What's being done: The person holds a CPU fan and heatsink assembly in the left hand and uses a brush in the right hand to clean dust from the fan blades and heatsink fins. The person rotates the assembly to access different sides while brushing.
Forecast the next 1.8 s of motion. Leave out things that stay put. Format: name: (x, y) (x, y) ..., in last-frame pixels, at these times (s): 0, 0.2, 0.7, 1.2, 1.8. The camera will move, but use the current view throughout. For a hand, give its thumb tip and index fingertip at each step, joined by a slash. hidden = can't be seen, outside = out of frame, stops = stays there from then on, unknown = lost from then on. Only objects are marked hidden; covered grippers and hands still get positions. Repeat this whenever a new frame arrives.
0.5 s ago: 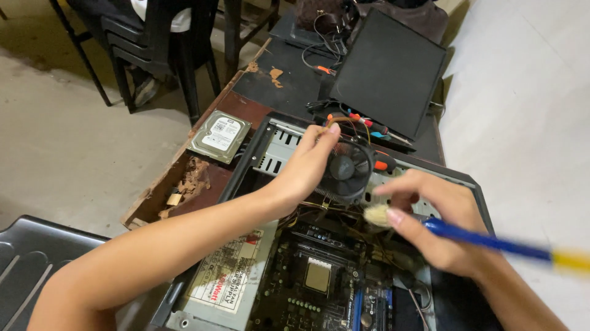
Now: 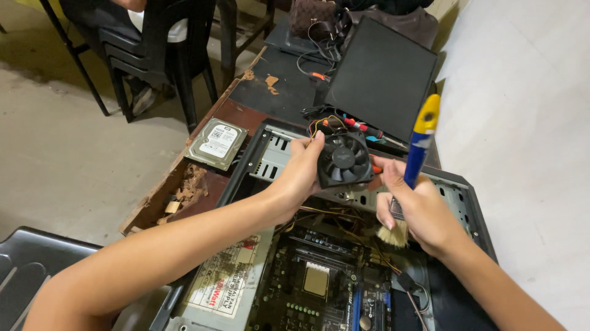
black CPU fan with heatsink: (345, 161) (349, 161) (368, 165) (369, 165) (351, 174)
blue and yellow paintbrush: (413, 167) (396, 173) (434, 158) (437, 157) (413, 165)
left hand: (318, 132)/(322, 146) (321, 137)/(324, 149) (326, 132)/(337, 152) (343, 146)/(359, 166) (326, 144)/(347, 164)
right hand: (385, 164)/(366, 161) (379, 164)/(372, 165) (398, 153)/(393, 160) (402, 154)/(392, 171) (386, 156)/(377, 170)

